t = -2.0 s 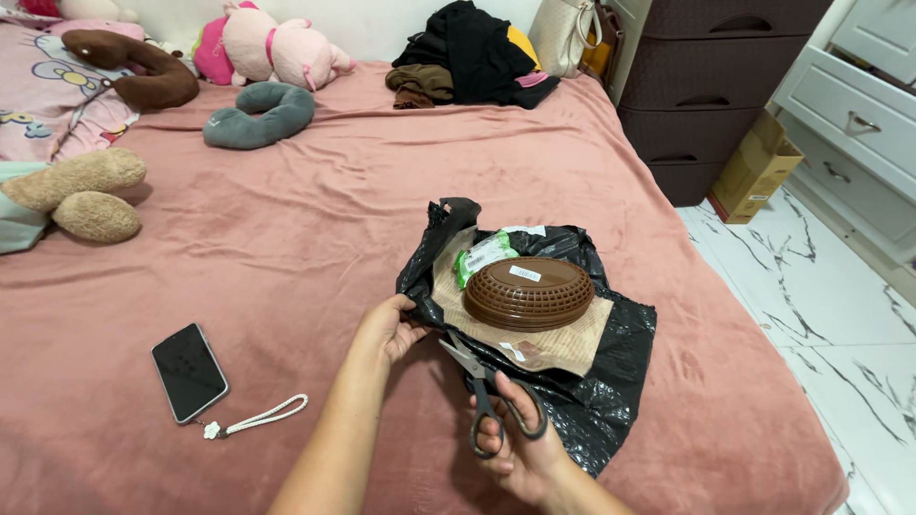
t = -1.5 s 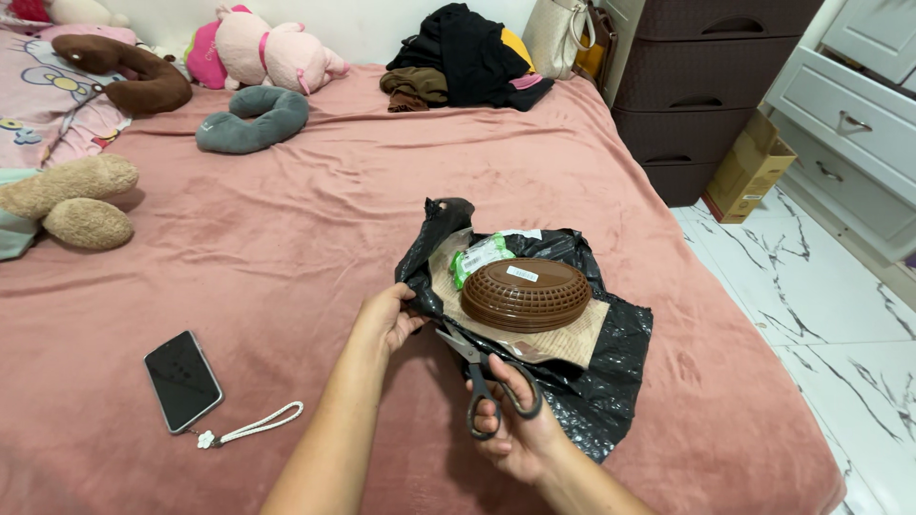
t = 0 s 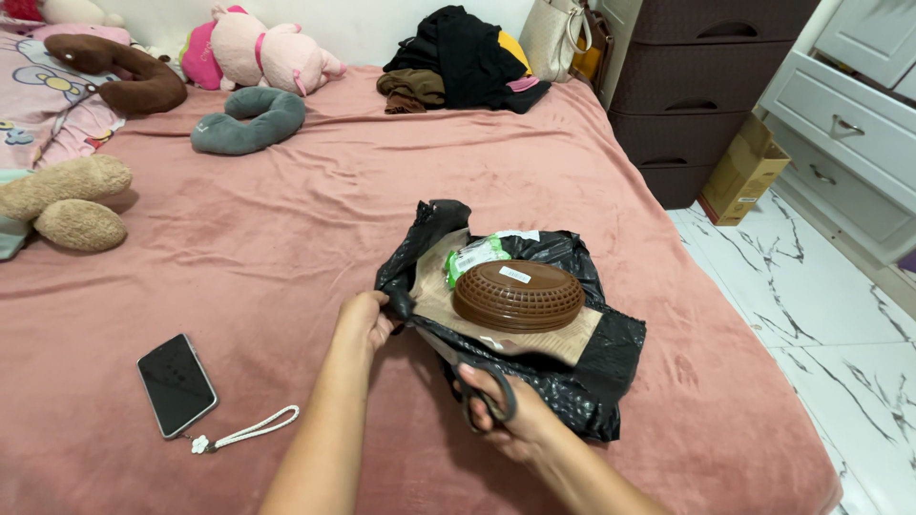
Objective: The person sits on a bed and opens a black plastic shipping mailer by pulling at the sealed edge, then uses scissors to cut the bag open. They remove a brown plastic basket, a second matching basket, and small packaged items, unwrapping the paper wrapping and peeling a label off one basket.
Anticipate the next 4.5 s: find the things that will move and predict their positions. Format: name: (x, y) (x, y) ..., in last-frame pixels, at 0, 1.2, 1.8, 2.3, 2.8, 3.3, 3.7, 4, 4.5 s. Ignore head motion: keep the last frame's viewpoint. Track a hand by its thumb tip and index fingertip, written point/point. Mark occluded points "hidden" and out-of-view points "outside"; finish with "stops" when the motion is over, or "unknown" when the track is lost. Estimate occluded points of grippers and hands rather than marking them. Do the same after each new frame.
black-handled scissors: (469, 375) (453, 363) (448, 352) (447, 355) (451, 363) (449, 351) (447, 345) (453, 387) (524, 369)
black plastic mailer: (515, 332) (520, 338) (518, 338) (517, 339) (515, 340) (515, 339) (515, 339) (492, 344) (482, 351)
pack of printed beige paper: (504, 328) (507, 338) (505, 339) (504, 339) (501, 340) (501, 341) (500, 341) (485, 340) (479, 340)
left hand: (388, 286)/(401, 279) (396, 287)/(403, 282) (395, 289)/(400, 285) (387, 286)/(397, 280) (382, 286)/(395, 280) (386, 286)/(389, 277) (386, 285)/(398, 279) (337, 272)/(344, 268) (366, 299)/(321, 279)
right hand: (468, 368)/(464, 389) (457, 348)/(447, 377) (459, 332)/(442, 364) (457, 339)/(442, 371) (466, 344)/(447, 379) (463, 328)/(443, 362) (459, 324)/(441, 355) (466, 369)/(450, 405) (536, 394)/(547, 366)

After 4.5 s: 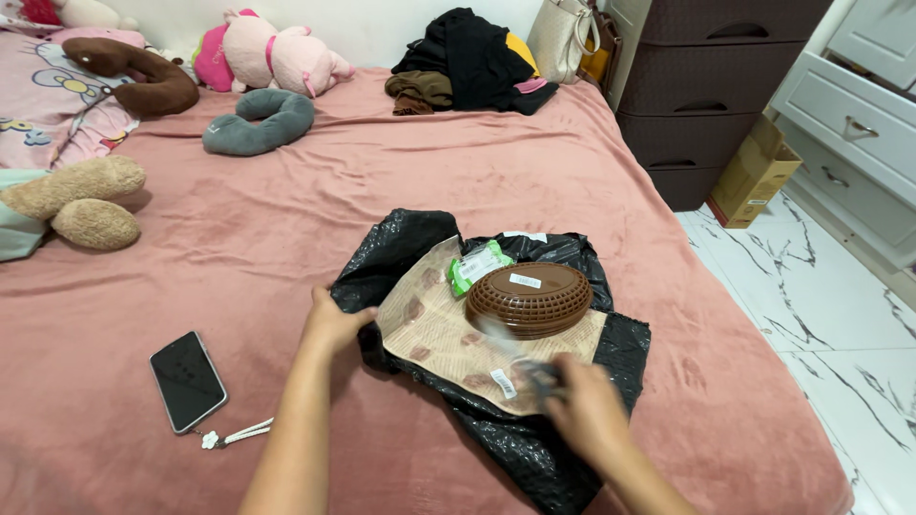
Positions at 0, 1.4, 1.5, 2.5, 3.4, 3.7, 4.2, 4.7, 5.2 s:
black-handled scissors: (532, 369) (647, 337) stops
black plastic mailer: (490, 351) (473, 340) (467, 346) stops
green and white packet: (479, 266) (479, 266) (479, 266) (479, 266) (479, 266) (479, 266) (466, 252) (406, 285) (401, 293)
stack of brown oval baskets: (528, 299) (528, 299) (528, 299) (562, 308) (590, 308) (586, 311) (585, 312) (584, 313) (644, 299)
left hand: (374, 298)/(330, 277) (450, 319)/(428, 294) (435, 324)/(413, 300) (428, 327)/(400, 308) (428, 327)/(397, 309) (438, 318)/(427, 284) (461, 279)/(450, 272) (412, 303)/(396, 304) (502, 337)/(487, 305)
right hand: (544, 395)/(555, 366) (648, 356)/(659, 350) (648, 356)/(660, 354) (512, 356)/(512, 318) (571, 354)/(596, 321) (569, 362)/(578, 318) (564, 365)/(578, 320) (562, 363)/(581, 319) (671, 307)/(678, 296)

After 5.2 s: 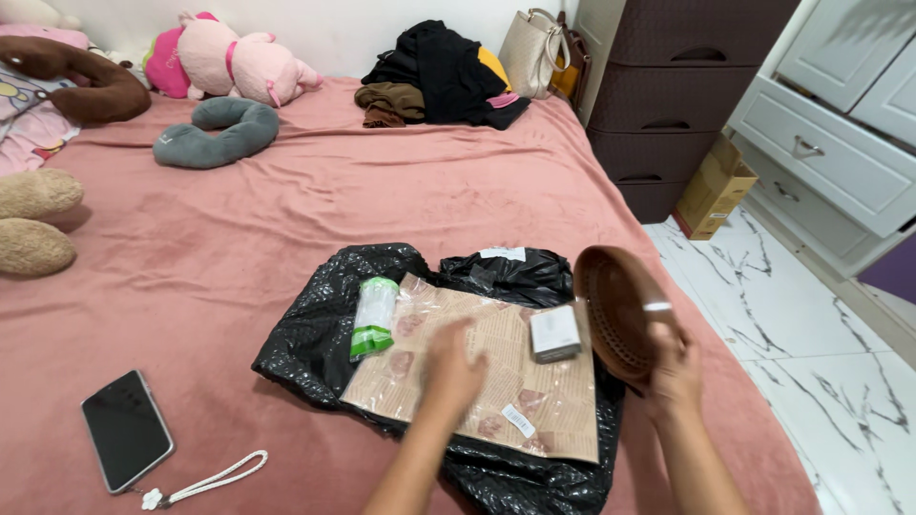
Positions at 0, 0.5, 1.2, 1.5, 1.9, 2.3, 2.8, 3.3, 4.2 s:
small boxed digital timer: (554, 333) (554, 333) (554, 333) (554, 333) (554, 333) (554, 333) (541, 329) (552, 300) (399, 335)
stack of brown oval baskets: (624, 318) (591, 323) (472, 340) (471, 346) (474, 346) (479, 346) (480, 344) (476, 343) (473, 349)
brown oval plastic basket: (617, 318) (589, 319) (474, 332) (471, 335) (474, 336) (482, 334) (480, 334) stops
left hand: (481, 360)/(465, 325) (505, 337)/(495, 324) (421, 331)/(446, 324) (421, 338)/(429, 342) (432, 347)/(429, 333) (446, 350)/(428, 326) (459, 356)/(425, 322) (470, 334)/(439, 300) (385, 328)/(368, 329)
right hand: (651, 326)/(656, 313) (667, 345)/(609, 331) (530, 356)/(524, 345) (498, 398)/(502, 384) (500, 402)/(499, 385) (506, 395)/(506, 387) (534, 343)/(544, 312) (587, 293)/(552, 290) (609, 373)/(636, 358)

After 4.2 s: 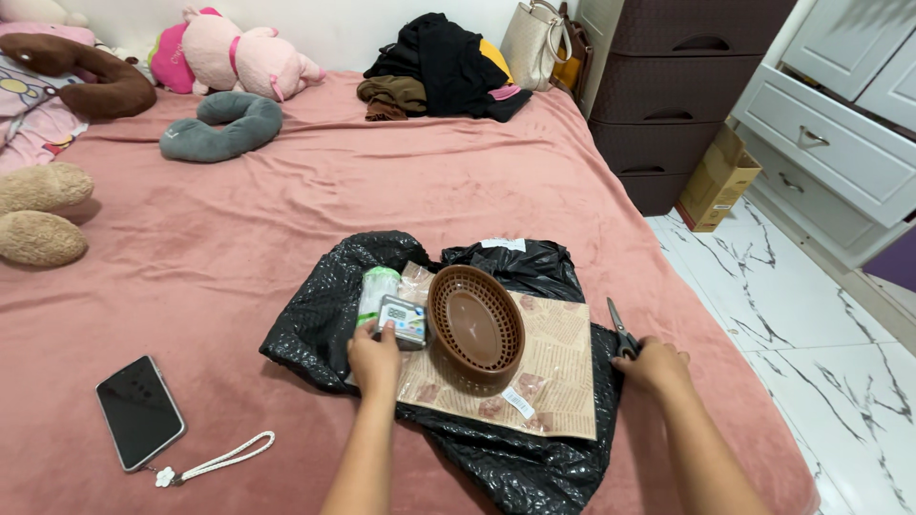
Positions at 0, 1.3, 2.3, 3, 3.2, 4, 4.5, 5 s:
black-handled scissors: (625, 339) (671, 348) stops
brown oval plastic basket: (475, 322) (469, 321) (465, 267) (541, 334) (601, 298) (592, 325) stops
left hand: (388, 316)/(372, 317) (487, 378)/(479, 383) (379, 292)/(386, 280) (448, 307)/(456, 294) (483, 329)/(474, 308) (478, 384)/(480, 383) (470, 372)/(465, 376) (468, 368)/(465, 370)
right hand: (609, 361)/(637, 346) (527, 352)/(523, 335) (545, 318)/(538, 303) (603, 323)/(590, 314) (635, 339)/(640, 313) (613, 351)/(646, 325) (553, 339)/(553, 315) (485, 363)/(492, 330)

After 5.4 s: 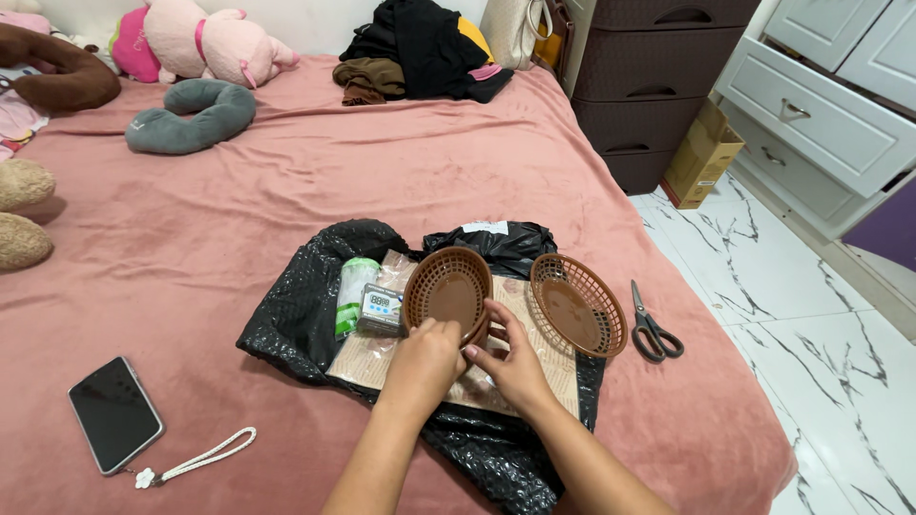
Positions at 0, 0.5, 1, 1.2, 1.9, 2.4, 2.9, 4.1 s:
brown oval plastic basket: (448, 298) (426, 263) (481, 301) (513, 320) (586, 294) stops
brown oval plastic basket: hidden (450, 314) (450, 314) (450, 314) (449, 302) (449, 302) (451, 302) (447, 259)
left hand: (455, 347)/(451, 339) (341, 293)/(348, 281) (385, 281)/(394, 269) (413, 280)/(419, 268) (469, 362)/(463, 360) (450, 359)/(457, 361) (453, 362)/(454, 360) (366, 276)/(377, 267)
right hand: (469, 351)/(487, 301) (523, 305)/(530, 279) (580, 281)/(552, 285) (582, 310)/(571, 297) (627, 285)/(634, 269) (611, 292)/(621, 277) (514, 334)/(513, 313) (554, 262)/(533, 259)

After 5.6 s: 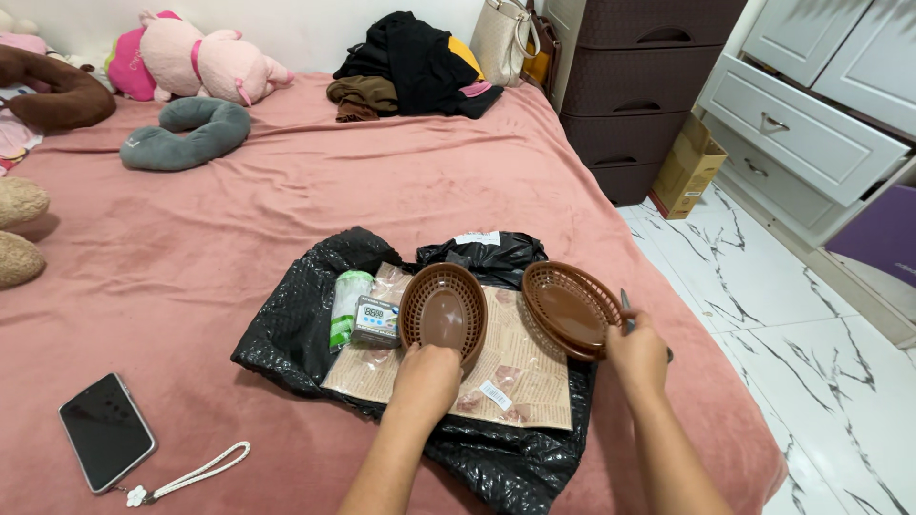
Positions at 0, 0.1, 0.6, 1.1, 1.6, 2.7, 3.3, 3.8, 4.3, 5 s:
brown oval plastic basket: (574, 306) (572, 309) (568, 308) (555, 316) (555, 316) (555, 316) hidden hidden hidden hidden
brown oval plastic basket: (442, 313) (443, 314) (437, 301) (442, 285) (462, 289) (578, 297) (575, 303) stops
brown oval plastic basket: hidden hidden hidden (443, 337) (443, 337) (441, 313) (440, 316) (437, 312) (441, 293) (464, 282)
left hand: (457, 370)/(450, 373) (454, 369)/(448, 373) (443, 328)/(443, 321) (359, 300)/(374, 294) (375, 291)/(387, 284) (456, 372)/(452, 369) (451, 366)/(448, 366) (447, 364)/(444, 358) (383, 300)/(390, 289) (419, 298)/(420, 290)
right hand: (615, 325)/(627, 313) (609, 331)/(620, 322) (563, 316)/(582, 308) (554, 272)/(542, 267) (562, 269)/(544, 270) (626, 308)/(630, 308) (609, 312)/(626, 309) (505, 335)/(510, 317) (500, 312)/(505, 298) (515, 312)/(507, 298)

